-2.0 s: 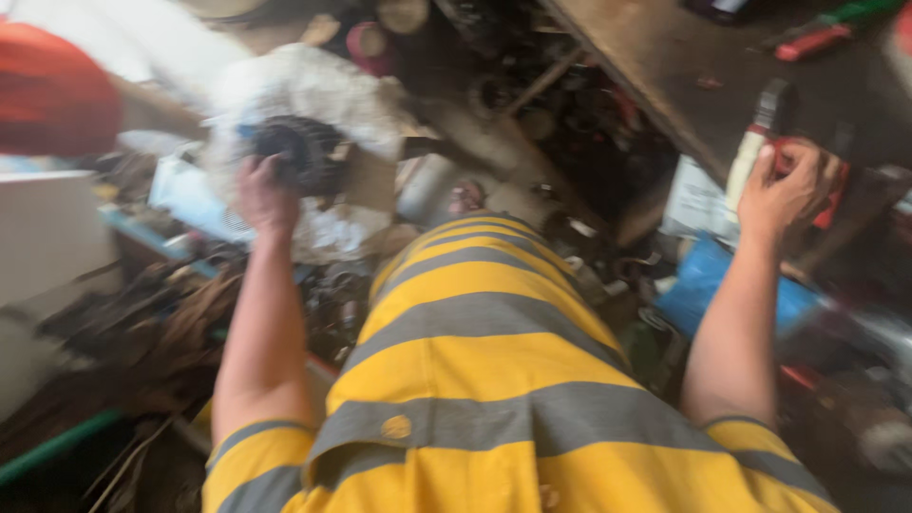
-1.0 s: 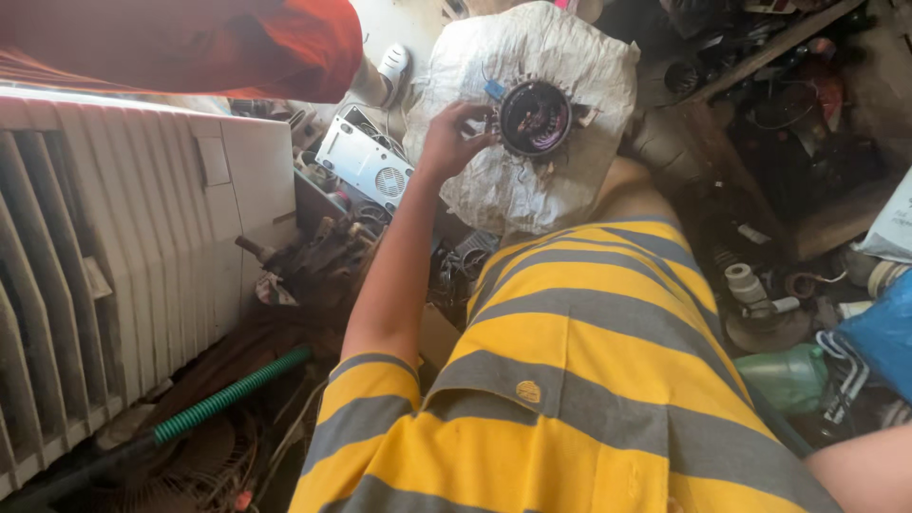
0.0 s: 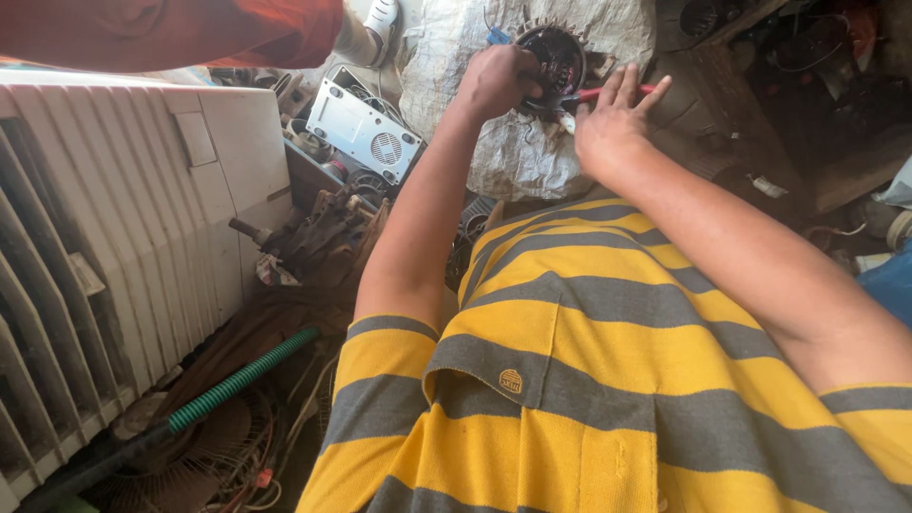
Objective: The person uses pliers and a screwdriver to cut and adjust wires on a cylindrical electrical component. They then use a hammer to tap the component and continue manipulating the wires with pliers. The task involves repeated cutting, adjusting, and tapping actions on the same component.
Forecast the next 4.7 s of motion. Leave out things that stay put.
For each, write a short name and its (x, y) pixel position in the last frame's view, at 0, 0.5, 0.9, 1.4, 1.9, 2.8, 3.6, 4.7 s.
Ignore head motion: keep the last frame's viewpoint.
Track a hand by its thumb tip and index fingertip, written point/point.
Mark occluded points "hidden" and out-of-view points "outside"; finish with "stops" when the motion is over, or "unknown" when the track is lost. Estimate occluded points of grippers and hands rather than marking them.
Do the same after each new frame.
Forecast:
pliers with red and white handles: (581, 101) (561, 120) (553, 130) (565, 113) (579, 121) (624, 47) (596, 80) (649, 110)
left hand: (536, 91)/(538, 75) (520, 124)/(538, 94) (522, 121)/(529, 96) (540, 109)/(533, 98) (550, 109)/(547, 87) (550, 52)/(563, 34) (538, 55)/(529, 25) (575, 42)/(549, 53)
right hand: (589, 150)/(591, 107) (577, 133)/(576, 128) (563, 183)/(559, 166) (579, 166)/(571, 154) (597, 151)/(591, 137) (622, 89)/(632, 37) (593, 122)/(599, 86) (665, 166)/(651, 130)

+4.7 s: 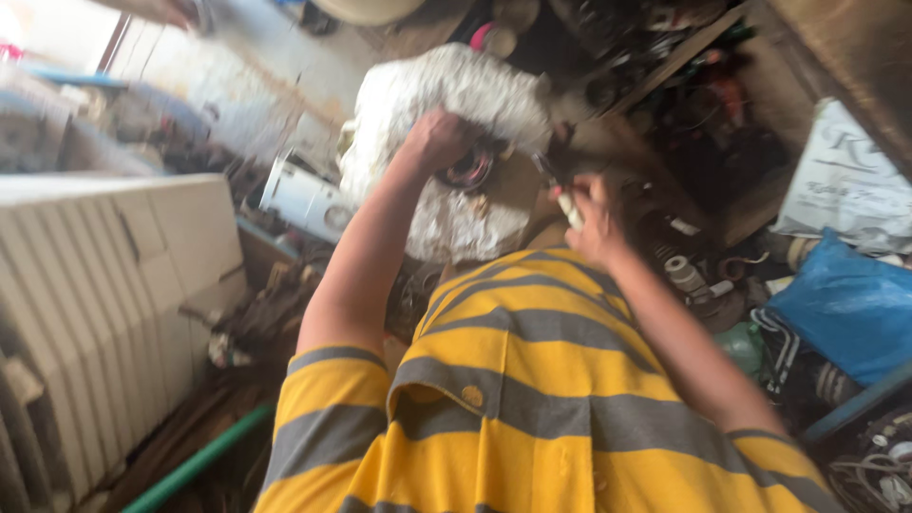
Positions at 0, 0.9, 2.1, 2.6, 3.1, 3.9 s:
pliers with red and white handles: (553, 181) (510, 123) (517, 150) (894, 145) hidden hidden
left hand: (484, 131)/(465, 139) (422, 132)/(401, 136) (422, 152)/(400, 139) (393, 134)/(408, 135) (431, 42)/(422, 61) (432, 153)/(426, 156)
right hand: (574, 226)/(557, 197) (528, 130)/(519, 90) (539, 187)/(533, 169) (847, 157)/(896, 156) unknown

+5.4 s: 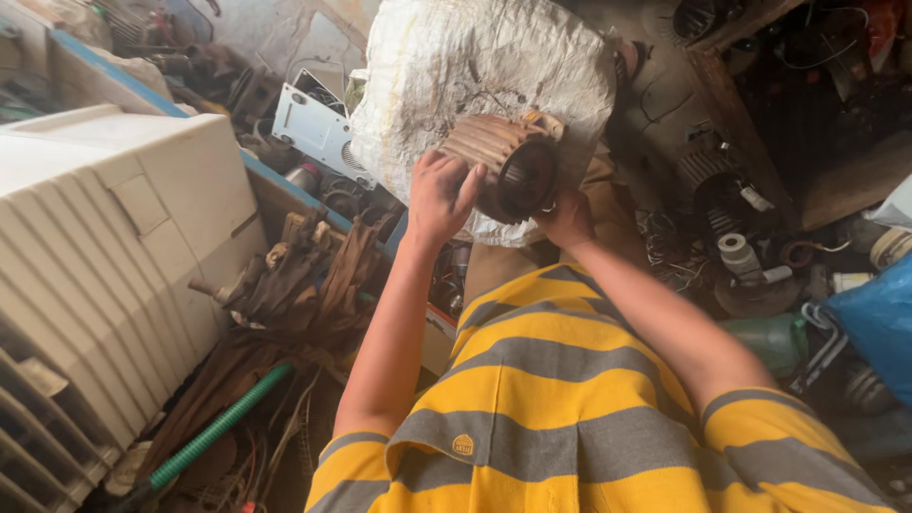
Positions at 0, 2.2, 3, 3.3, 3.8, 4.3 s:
finned cylindrical motor housing with copper windings: (504, 165) (515, 185) (496, 191) (498, 189) stops
red-handled screwdriver: hidden hidden (561, 228) (562, 225) (545, 244) (550, 233)
left hand: (480, 170)/(465, 182) (515, 135)/(476, 145) (470, 151)/(470, 169) (465, 152)/(463, 175) (452, 151)/(458, 176) (447, 153)/(449, 177)
right hand: (523, 207)/(534, 189) outside (566, 235)/(559, 218) (568, 221)/(555, 215) (552, 251)/(542, 230) (555, 236)/(542, 224)

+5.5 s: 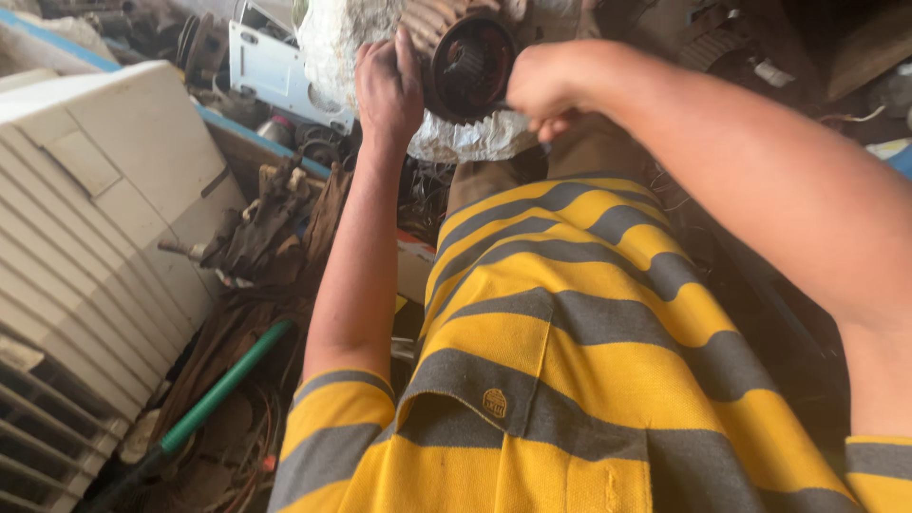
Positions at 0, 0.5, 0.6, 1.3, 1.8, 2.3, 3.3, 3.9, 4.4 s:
finned cylindrical motor housing with copper windings: (462, 57) (464, 59) (468, 56) (468, 56) (466, 70) (475, 74) (464, 48) (458, 45) (457, 30)
red-handled screwdriver: (513, 108) (519, 113) (520, 114) (530, 120) (505, 105) (533, 118) (596, 92) (520, 54) (508, 17)
left hand: (401, 31)/(414, 64) (405, 32)/(419, 64) (405, 30)/(418, 61) (405, 25)/(413, 56) (409, 42)/(404, 53) (479, 76)/(394, 29) (500, 112)/(392, 33) (510, 102)/(413, 55) (493, 79)/(402, 23)
right hand: (524, 104)/(525, 119) (519, 106)/(522, 123) (518, 118)/(514, 123) (549, 151)/(521, 113) (525, 111)/(506, 102) (542, 141)/(520, 108) (566, 103)/(581, 69) (502, 61)/(529, 24) (495, 52)/outside

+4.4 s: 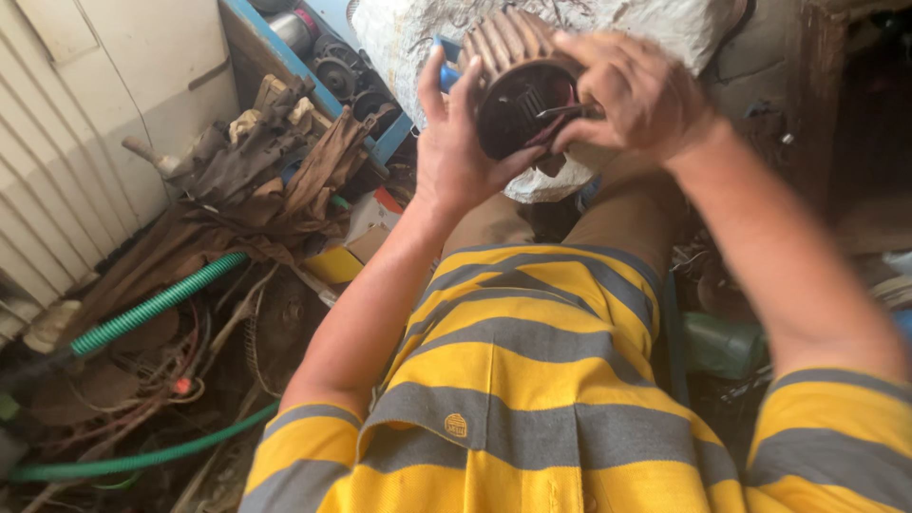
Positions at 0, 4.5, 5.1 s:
red-handled screwdriver: (577, 108) hidden (600, 133)
right hand: (549, 132)/(589, 84) (520, 139)/(546, 126) (585, 133)/(613, 141)

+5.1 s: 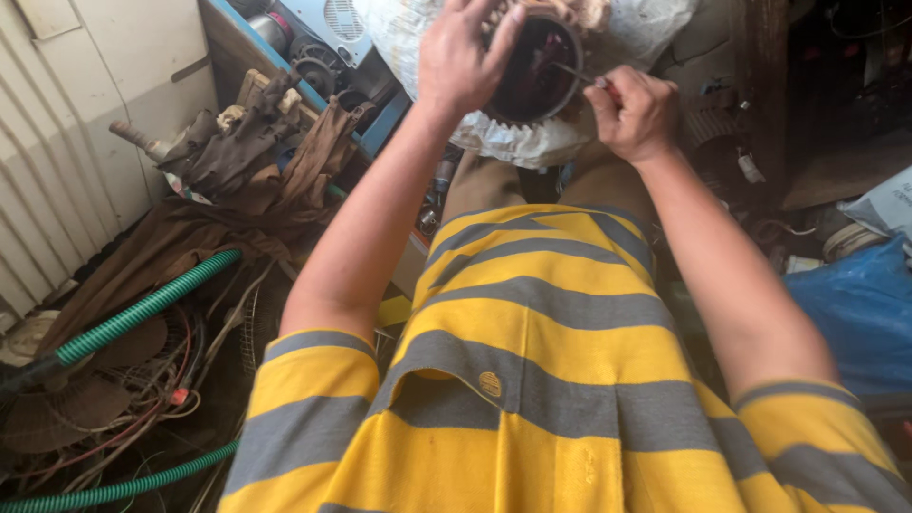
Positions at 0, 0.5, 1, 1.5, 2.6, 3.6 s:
finned cylindrical motor housing with copper windings: (530, 60) (515, 62) (517, 51) (521, 41) (508, 47) (486, 29)
red-handled screwdriver: (594, 81) (569, 99) (627, 93) (549, 12) (517, 55) hidden
left hand: (516, 13)/outside (506, 12)/outside (529, 58)/outside (575, 104)/(477, 40) (472, 118)/(457, 83) (466, 49)/(462, 26)
right hand: (583, 81)/(606, 90) (561, 99)/(591, 100) (593, 105)/(635, 100) (572, 25)/outside (534, 102)/(518, 65) (825, 257)/(798, 235)

